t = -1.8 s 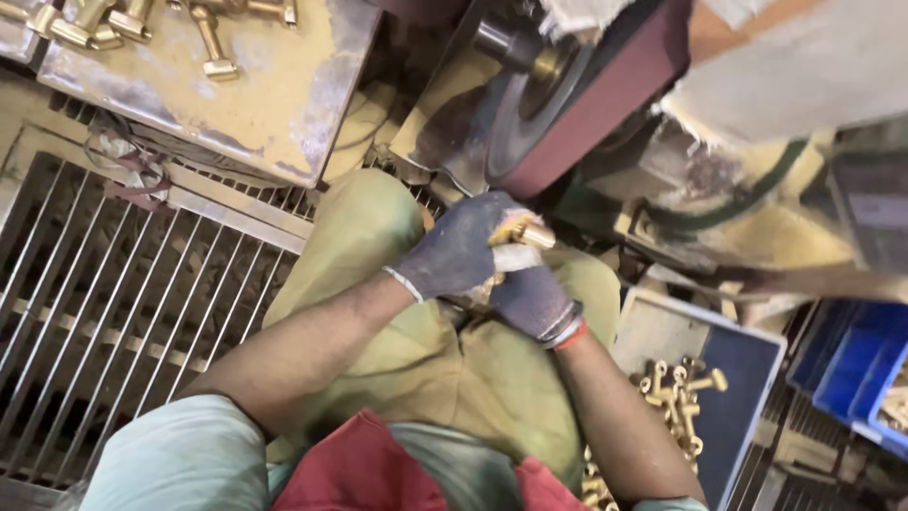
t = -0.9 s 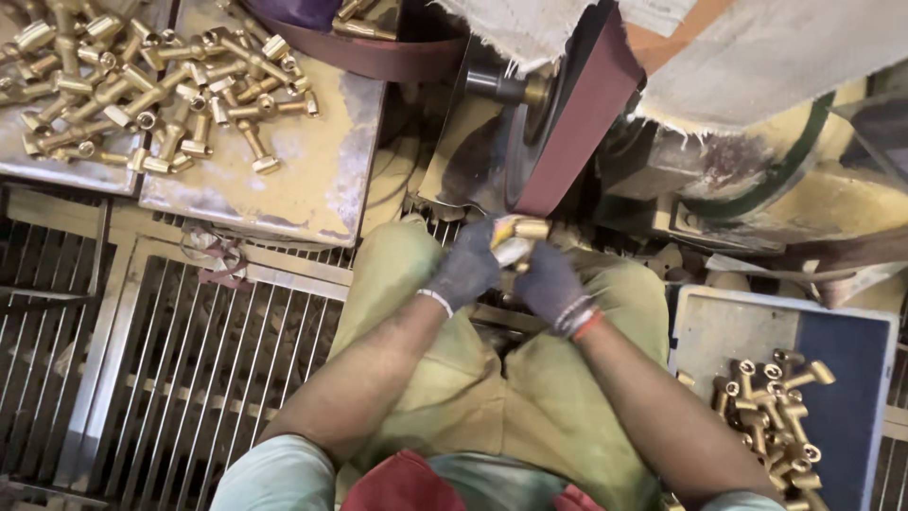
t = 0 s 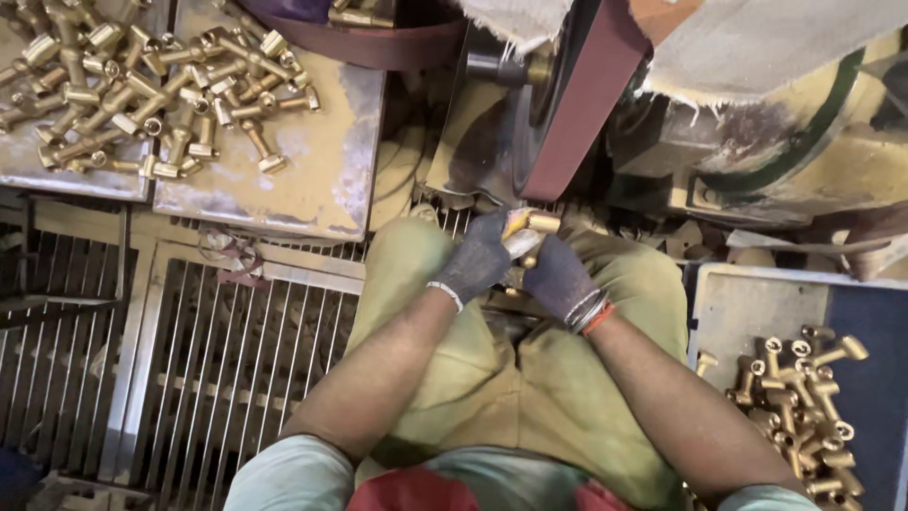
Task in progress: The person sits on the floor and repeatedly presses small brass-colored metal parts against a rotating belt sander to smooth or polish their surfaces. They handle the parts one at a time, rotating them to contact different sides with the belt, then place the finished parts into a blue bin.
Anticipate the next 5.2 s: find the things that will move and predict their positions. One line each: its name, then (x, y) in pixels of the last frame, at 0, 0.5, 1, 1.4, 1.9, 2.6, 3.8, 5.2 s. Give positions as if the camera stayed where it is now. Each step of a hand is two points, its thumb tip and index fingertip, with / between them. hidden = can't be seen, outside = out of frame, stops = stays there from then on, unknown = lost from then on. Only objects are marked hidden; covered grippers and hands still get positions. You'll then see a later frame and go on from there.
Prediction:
brass pipe fitting with T-shaped ends: (528, 260) (522, 249) (528, 244) (518, 246) (518, 252) (525, 238) (552, 377) (509, 260)
left hand: (533, 236)/(532, 219) (522, 213)/(526, 212) (527, 210)/(522, 198) (513, 212)/(508, 196) (515, 214)/(520, 203) (520, 206)/(524, 205) (549, 354)/(573, 293) (510, 225)/(513, 221)
right hand: (508, 273)/(509, 254) (503, 252)/(496, 236) (513, 252)/(507, 230) (506, 261)/(501, 240) (516, 252)/(506, 241) (506, 240)/(499, 237) (564, 413)/(524, 389) (498, 271)/(490, 244)

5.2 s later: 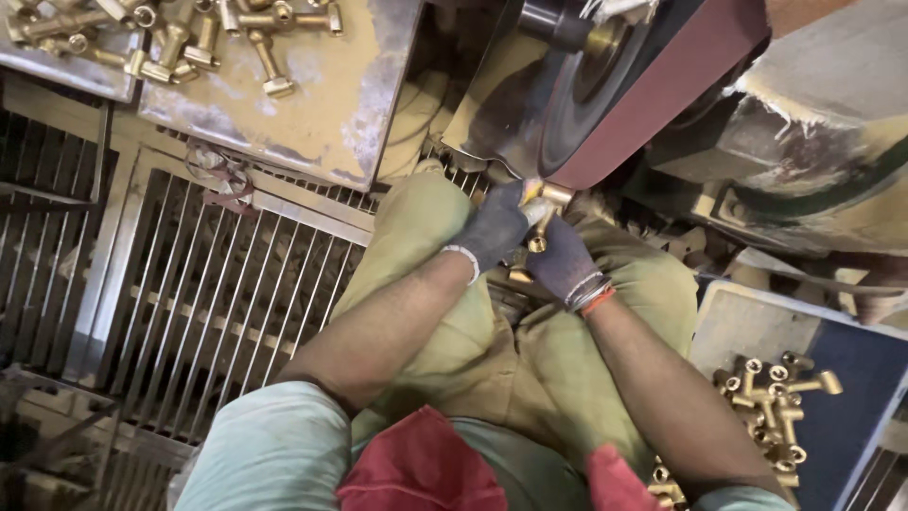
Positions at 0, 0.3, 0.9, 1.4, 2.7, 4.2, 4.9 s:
brass pipe fitting with T-shaped ends: (538, 241) (537, 243) (529, 229) (530, 229) (663, 294) (680, 300) (607, 180)
left hand: (548, 206)/(551, 202) (550, 215)/(565, 210) (536, 190)/(534, 186) (530, 199)/(538, 193) (574, 307)/(588, 249) (582, 309)/(587, 255) (562, 199)/(563, 203)
right hand: (523, 251)/(520, 222) (521, 245)/(524, 226) (515, 241)/(508, 225) (520, 239)/(526, 220) (688, 287)/(641, 296) (682, 296)/(644, 272) (612, 156)/(597, 168)

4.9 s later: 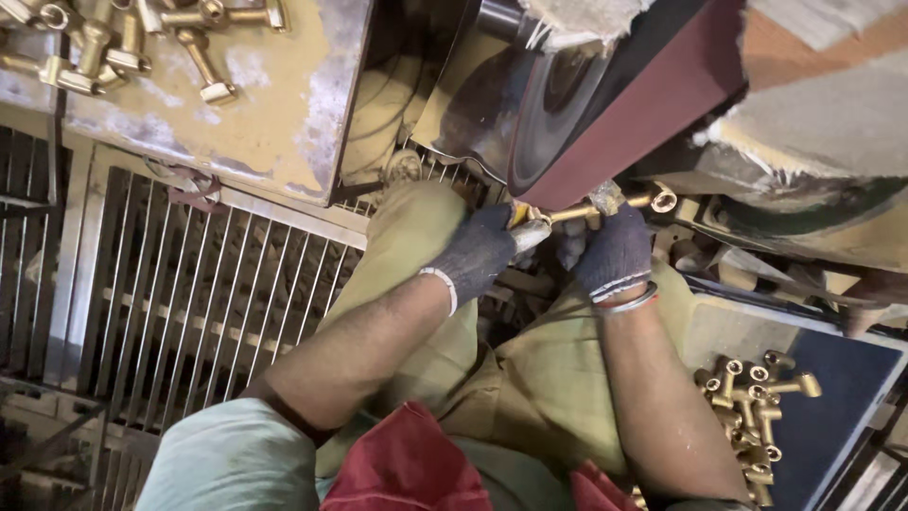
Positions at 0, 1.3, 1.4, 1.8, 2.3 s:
brass pipe fitting with T-shaped ends: (596, 209) (566, 391) (552, 413) (662, 377) (581, 202)
left hand: (548, 228)/(548, 231) (538, 377)/(548, 312) (527, 377)/(551, 327) (571, 376)/(590, 307) (536, 222)/(535, 218)
right hand: (602, 182)/(585, 195) (554, 386)/(538, 353) (548, 422)/(516, 381) (692, 372)/(640, 330) (589, 182)/(570, 194)

